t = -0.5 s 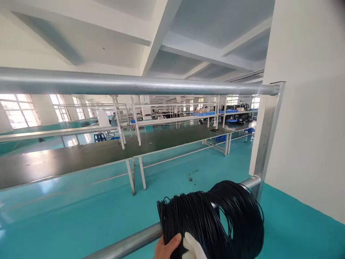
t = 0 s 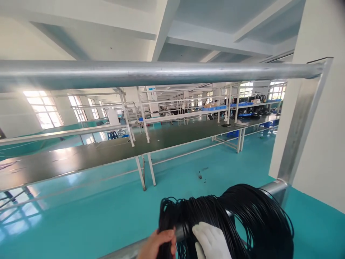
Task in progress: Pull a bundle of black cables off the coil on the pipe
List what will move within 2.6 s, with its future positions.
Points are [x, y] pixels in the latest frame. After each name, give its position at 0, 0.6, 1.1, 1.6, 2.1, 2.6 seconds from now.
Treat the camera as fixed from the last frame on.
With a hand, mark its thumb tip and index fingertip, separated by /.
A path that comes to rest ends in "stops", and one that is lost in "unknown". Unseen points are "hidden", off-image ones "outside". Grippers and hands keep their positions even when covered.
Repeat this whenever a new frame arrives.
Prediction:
bundle of black cables: [168, 222] [134, 215] [96, 209] [69, 188] [48, 171] [73, 163]
left hand: [173, 227]/[172, 230] [138, 212]/[138, 213] [89, 184]/[94, 179] unknown
right hand: [203, 238]/[194, 229] [174, 221]/[170, 215] [172, 215]/[165, 216] [172, 216]/[166, 218] [176, 217]/[170, 219] [69, 238]/[59, 244]

